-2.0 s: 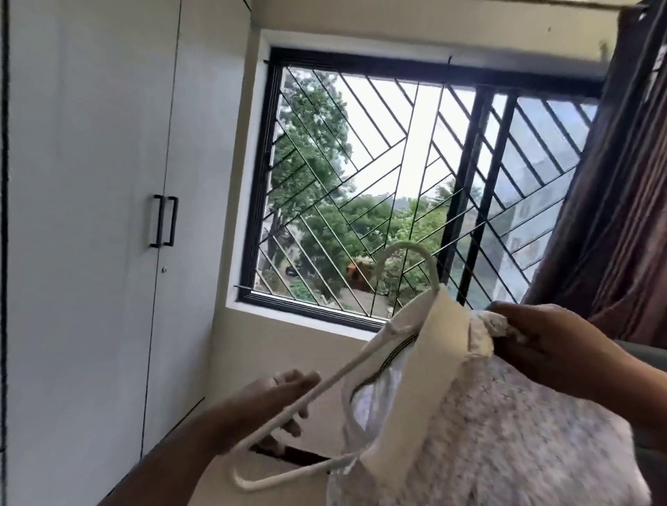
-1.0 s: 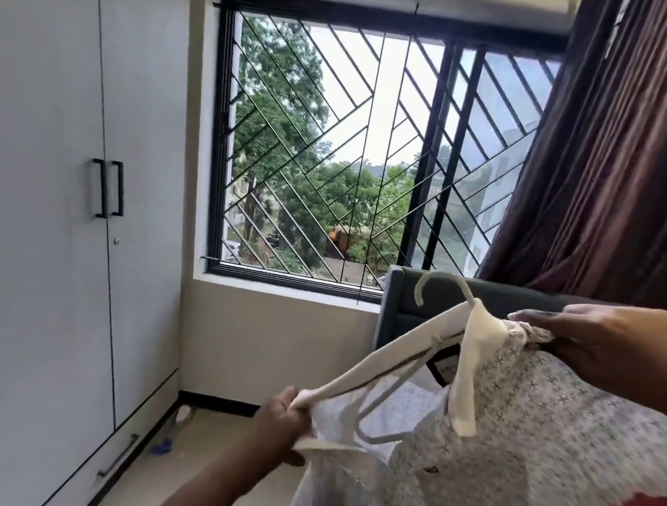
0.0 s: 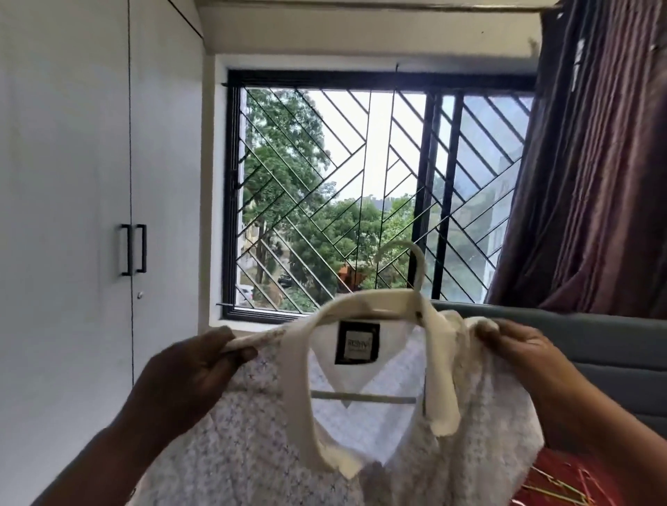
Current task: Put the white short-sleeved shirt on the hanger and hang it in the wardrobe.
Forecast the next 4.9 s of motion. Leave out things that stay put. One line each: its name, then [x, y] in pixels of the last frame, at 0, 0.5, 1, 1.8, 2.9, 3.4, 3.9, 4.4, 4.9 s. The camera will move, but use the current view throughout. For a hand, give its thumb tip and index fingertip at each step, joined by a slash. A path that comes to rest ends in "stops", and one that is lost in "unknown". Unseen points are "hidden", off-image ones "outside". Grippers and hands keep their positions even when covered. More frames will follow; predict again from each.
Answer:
white patterned short-sleeved shirt: [349, 438] [319, 427] [272, 441] hidden hidden hidden hidden hidden hidden
white plastic hanger: [391, 339] [346, 318] [273, 289] hidden hidden hidden hidden hidden hidden
left hand: [250, 356]/[237, 353] [202, 333]/[189, 350] [150, 323]/[146, 336] unknown
right hand: [473, 326]/[455, 335] [415, 308]/[422, 316] [389, 324]/[405, 345] unknown

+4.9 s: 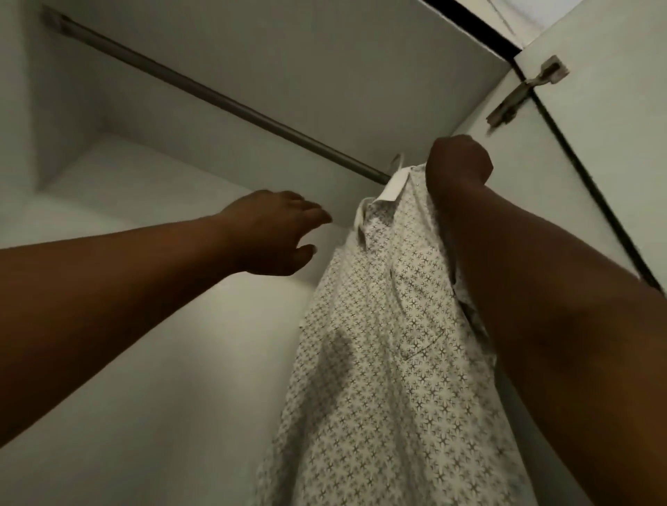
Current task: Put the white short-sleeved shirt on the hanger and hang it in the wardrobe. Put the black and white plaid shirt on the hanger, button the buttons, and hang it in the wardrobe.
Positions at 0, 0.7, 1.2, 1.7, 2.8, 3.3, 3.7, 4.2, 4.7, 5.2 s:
white patterned short-sleeved shirt: [391, 365] [397, 359] [443, 478] [443, 478] [443, 478] hidden hidden hidden hidden hidden
white plastic hanger: [392, 179] [391, 209] [395, 206] hidden hidden hidden hidden hidden hidden hidden
left hand: [320, 245]/[335, 209] [306, 262]/[324, 223] [298, 381]/[294, 316] unknown
right hand: [457, 166]/[449, 156] [447, 202]/[452, 191] [443, 289]/[457, 267] unknown

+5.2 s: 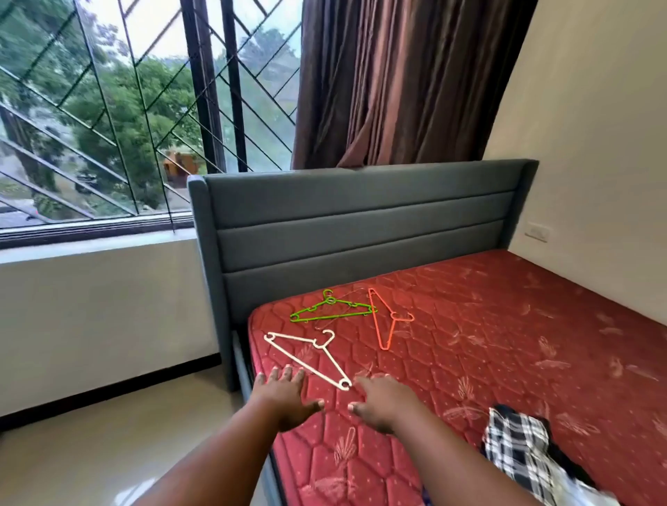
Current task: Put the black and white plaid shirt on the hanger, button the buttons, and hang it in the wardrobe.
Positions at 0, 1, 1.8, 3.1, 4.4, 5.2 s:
white plastic hanger with neck loop: [312, 355] [312, 355] [313, 357] [271, 358] outside outside
black and white plaid shirt: [532, 464] [532, 464] [532, 464] [532, 464] [532, 464] outside
left hand: [325, 398]/[301, 362] [269, 334]/[267, 315] [286, 341]/[280, 331] [246, 346]/[242, 307] outside outside
right hand: [348, 403]/[357, 378] [283, 346]/[299, 345] [322, 366]/[336, 354] [308, 362]/[305, 354] outside outside

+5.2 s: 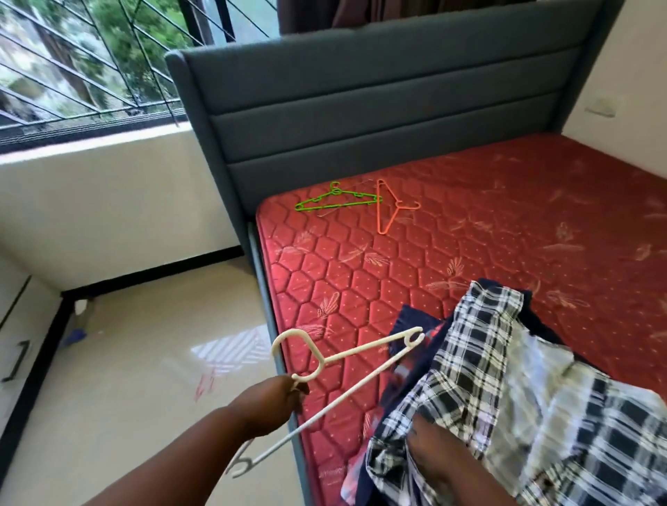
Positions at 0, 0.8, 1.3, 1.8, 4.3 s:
white plastic hanger with neck loop: [318, 388] [199, 209] [40, 194] outside outside
black and white plaid shirt: [516, 412] [378, 250] [271, 231] [235, 212] [190, 166]
left hand: [299, 390]/[309, 392] [157, 253]/[174, 244] outside/[28, 223] outside outside
right hand: [412, 431]/[413, 431] [312, 92]/[309, 100] [200, 15]/[211, 26] [47, 25]/[54, 36] unknown

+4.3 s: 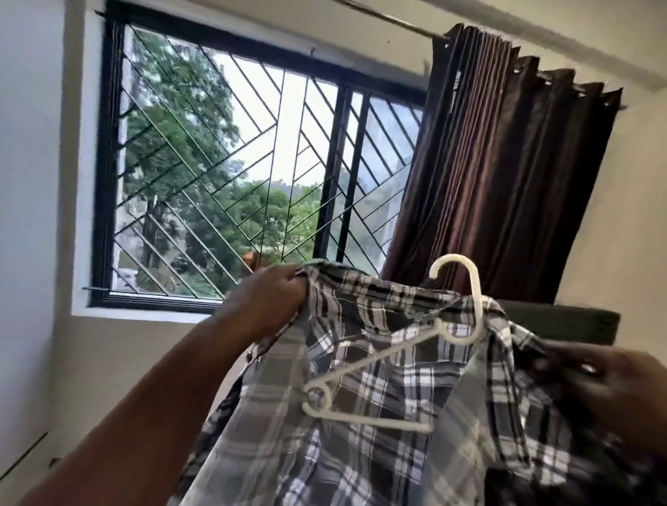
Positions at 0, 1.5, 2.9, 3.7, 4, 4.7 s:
white plastic hanger with neck loop: [438, 360] [556, 416] [376, 390] [455, 363] [477, 335] [464, 342]
black and white plaid shirt: [386, 407] [536, 486] [362, 432] [446, 450] [469, 421] [477, 414]
left hand: [313, 277]/[309, 293] [429, 398]/[413, 407] [357, 329]/[368, 337] [397, 369]/[370, 361] [413, 342]/[369, 355] [386, 353]/[362, 366]
right hand: [554, 360]/[530, 347] outside/[630, 428] [438, 410]/[442, 409] [513, 382]/[507, 398] [527, 352]/[511, 335] [499, 294]/[490, 317]

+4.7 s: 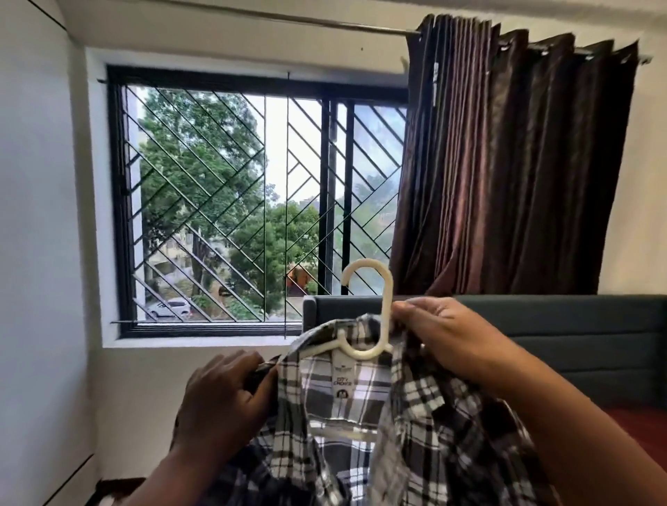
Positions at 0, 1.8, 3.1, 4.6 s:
white plastic hanger with neck loop: [360, 357] [404, 397] outside hidden
black and white plaid shirt: [365, 438] [354, 469] outside outside
left hand: [277, 374]/[257, 389] [328, 397]/[328, 360] [503, 505]/[494, 489] outside
right hand: [390, 300]/[385, 326] [454, 448]/[483, 492] outside outside

